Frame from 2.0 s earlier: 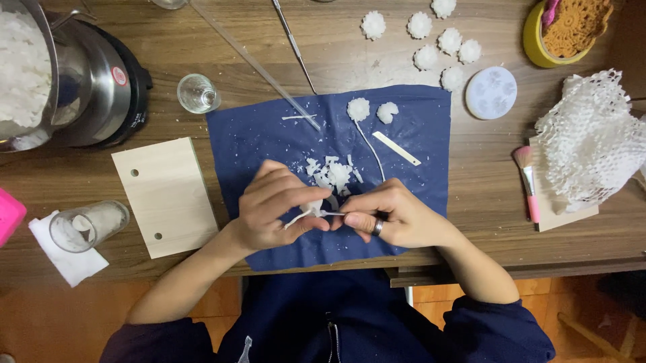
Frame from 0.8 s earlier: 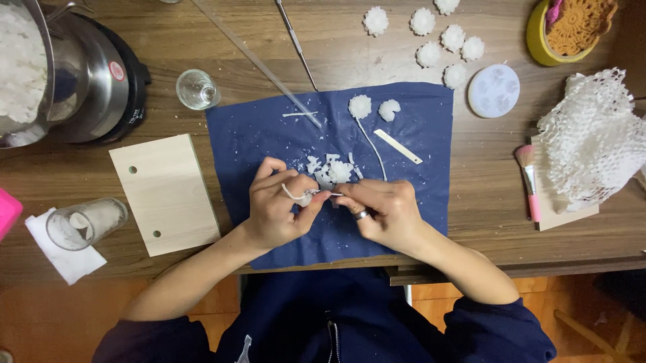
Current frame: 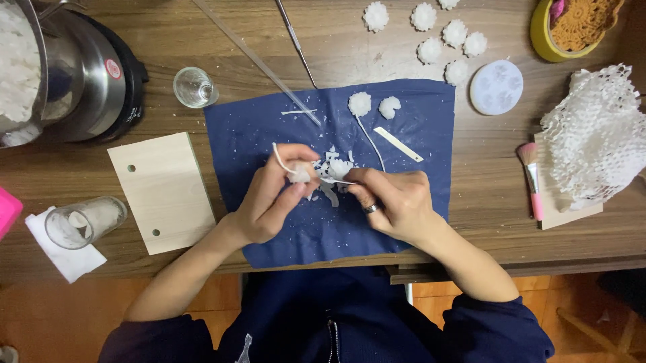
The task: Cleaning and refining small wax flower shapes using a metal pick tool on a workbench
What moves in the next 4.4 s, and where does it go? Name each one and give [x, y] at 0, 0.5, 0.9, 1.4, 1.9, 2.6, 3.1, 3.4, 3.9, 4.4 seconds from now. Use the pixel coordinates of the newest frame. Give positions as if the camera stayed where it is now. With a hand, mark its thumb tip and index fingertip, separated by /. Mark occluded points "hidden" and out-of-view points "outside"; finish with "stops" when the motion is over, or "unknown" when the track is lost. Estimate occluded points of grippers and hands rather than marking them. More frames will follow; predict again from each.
white wax flower with wick: [299, 174] [314, 175] [311, 170] [327, 182] [316, 165] [319, 172] [310, 173] [320, 178] [325, 176] [317, 184]
metal pick tool: [343, 183] [345, 179] [346, 182] [355, 165] [353, 171] [349, 179] [350, 181] [349, 181] [342, 188] [337, 192]
left hand: [300, 187]/[315, 161] [316, 182]/[329, 167] [315, 179]/[312, 140] [330, 189]/[330, 173] [312, 168]/[326, 149] [322, 176]/[333, 154] [320, 178]/[316, 169] [324, 186]/[315, 180] [322, 179]/[331, 160] [318, 197]/[321, 177]
right hand: [354, 188]/[345, 183] [353, 182]/[351, 178] [355, 183]/[351, 180] [369, 170]/[364, 165] [366, 174]/[362, 169] [360, 180]/[354, 174] [359, 183]/[358, 178] [359, 183]/[357, 180] [348, 191]/[335, 170] [347, 195]/[328, 180]

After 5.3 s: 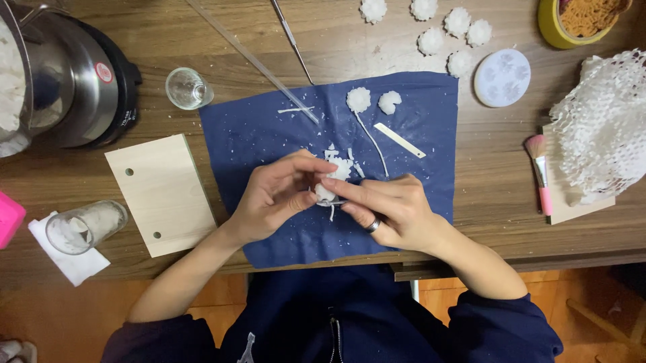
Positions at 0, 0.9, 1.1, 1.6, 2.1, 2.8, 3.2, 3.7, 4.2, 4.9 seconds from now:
white wax flower with wick: [324, 192] [317, 193] [313, 193] [313, 200] [312, 193] [313, 184] [315, 190] [315, 189] [320, 201] [325, 215]
metal pick tool: [338, 203] [340, 205] [340, 203] [331, 209] [336, 198] [342, 189] [342, 192] [341, 203] [341, 208] [339, 220]
left hand: [319, 194]/[331, 169] [335, 218]/[337, 188] [334, 210]/[328, 181] [340, 217]/[332, 188] [335, 214]/[336, 168] [320, 190]/[329, 157] [323, 196]/[329, 175] [321, 201]/[334, 182] [334, 219]/[337, 191] [330, 223]/[332, 211]
right hand: [347, 204]/[327, 184] [340, 210]/[340, 196] [335, 207]/[333, 200] [333, 207]/[336, 217] [337, 200]/[335, 206] [346, 191]/[340, 193] [349, 193]/[341, 194] [348, 206]/[337, 174] [345, 209]/[324, 186] [342, 223]/[316, 202]

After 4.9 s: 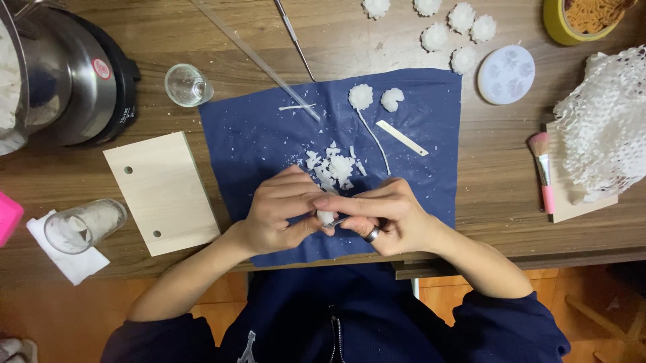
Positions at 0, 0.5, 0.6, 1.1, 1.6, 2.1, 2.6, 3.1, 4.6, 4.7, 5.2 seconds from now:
white wax flower with wick: [326, 216] [325, 218] [326, 217] [331, 229] [327, 212] [330, 225] [332, 229] [335, 226] [324, 198] [320, 191] [313, 177]
metal pick tool: [340, 221] [338, 225] [338, 225] [343, 230] [341, 219] [341, 232] [343, 229] [351, 226] [343, 191] [342, 191] [346, 185]
left hand: [331, 223]/[333, 211] [334, 227]/[336, 215] [337, 227]/[336, 215] [338, 236]/[343, 222] [333, 228]/[333, 211] [339, 238]/[338, 226] [335, 229]/[336, 224] [343, 228]/[341, 223] [335, 210]/[341, 192] [332, 202]/[339, 186] [325, 190]/[319, 160]
right hand: [343, 223]/[316, 203] [347, 223]/[318, 203] [343, 224]/[315, 202] [344, 230]/[320, 217] [347, 218]/[319, 190] [345, 230]/[311, 211] [347, 224]/[320, 216] [349, 217]/[321, 213] [353, 192]/[329, 174] [352, 191]/[330, 174] [356, 187]/[336, 160]

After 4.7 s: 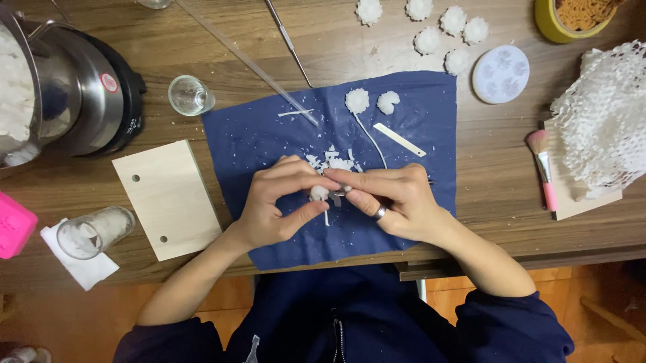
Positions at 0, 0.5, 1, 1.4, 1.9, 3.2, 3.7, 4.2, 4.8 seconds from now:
white wax flower with wick: [319, 193] [312, 179] [323, 192] [328, 189] [325, 189] [315, 190] [314, 189] [316, 179] [318, 185]
left hand: [331, 203]/[337, 187] [324, 192]/[317, 162] [326, 196]/[332, 182] [336, 207]/[339, 181] [338, 202]/[331, 179] [335, 188]/[335, 182] [336, 187]/[333, 183] [325, 185]/[319, 167] [328, 187]/[324, 175]
right hand: [350, 192]/[328, 176] [354, 188]/[334, 162] [348, 200]/[332, 177] [349, 199]/[332, 174] [345, 199]/[329, 180] [346, 195]/[343, 201] [358, 193]/[339, 192] [355, 187]/[341, 183] [353, 193]/[342, 197]

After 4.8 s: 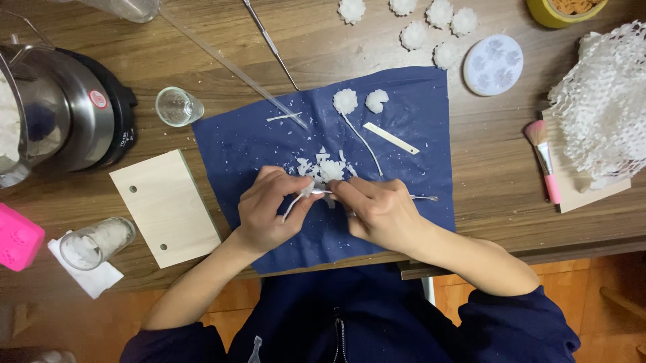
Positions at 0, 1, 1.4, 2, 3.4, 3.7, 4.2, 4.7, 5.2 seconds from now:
white wax flower with wick: [307, 188] [295, 178] [291, 176] [300, 172] [302, 176] [301, 178] [310, 191] [314, 194] [303, 191]
metal pick tool: [326, 192] [429, 191] [425, 195] hidden [323, 182] [331, 180] [336, 189] [332, 195] [321, 190]
left hand: [318, 189]/[312, 178] [303, 180]/[306, 159] [308, 182]/[293, 168] [308, 180]/[303, 160] [312, 180]/[307, 159] [307, 180]/[309, 160] [314, 189]/[318, 177] [317, 193]/[318, 182] [311, 201]/[319, 171]
right hand: [344, 194]/[334, 198] [350, 187]/[331, 174] [353, 189]/[319, 168] [355, 189]/[320, 167] [339, 186]/[327, 179] [342, 182]/[336, 175] [358, 202]/[346, 188] [358, 209]/[341, 191] [338, 197]/[327, 193]

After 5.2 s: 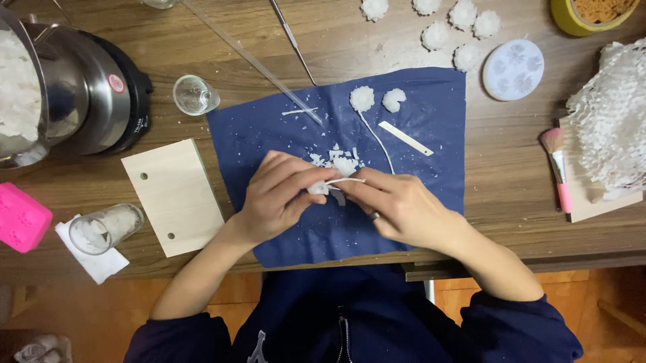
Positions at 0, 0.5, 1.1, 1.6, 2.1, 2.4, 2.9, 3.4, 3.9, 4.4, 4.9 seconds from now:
white wax flower with wick: [318, 188] [305, 200] [309, 214] [310, 210] [311, 200] [311, 197] [306, 184] [285, 178] [303, 181] [307, 183] [311, 186]
metal pick tool: [335, 188] [337, 200] [340, 212] [337, 209] [338, 199] [338, 199] [339, 191] [340, 203] [339, 191] hidden hidden
left hand: [326, 198]/[335, 168] [318, 221]/[327, 185] [317, 231]/[318, 213] [325, 231]/[331, 201] [326, 212]/[324, 188] [323, 200]/[315, 185] [315, 199]/[318, 179] [279, 182]/[316, 180] [298, 174]/[312, 198] [312, 195]/[328, 183] [325, 191]/[316, 192]
right hand: [352, 195]/[341, 191] [354, 203]/[345, 199] [366, 221]/[351, 206] [356, 215]/[345, 210] [356, 204]/[351, 205] [355, 204]/[347, 205] [352, 197]/[350, 199] [358, 207]/[349, 200] [354, 197]/[349, 194] [358, 203]/[325, 184] [368, 208]/[324, 186]

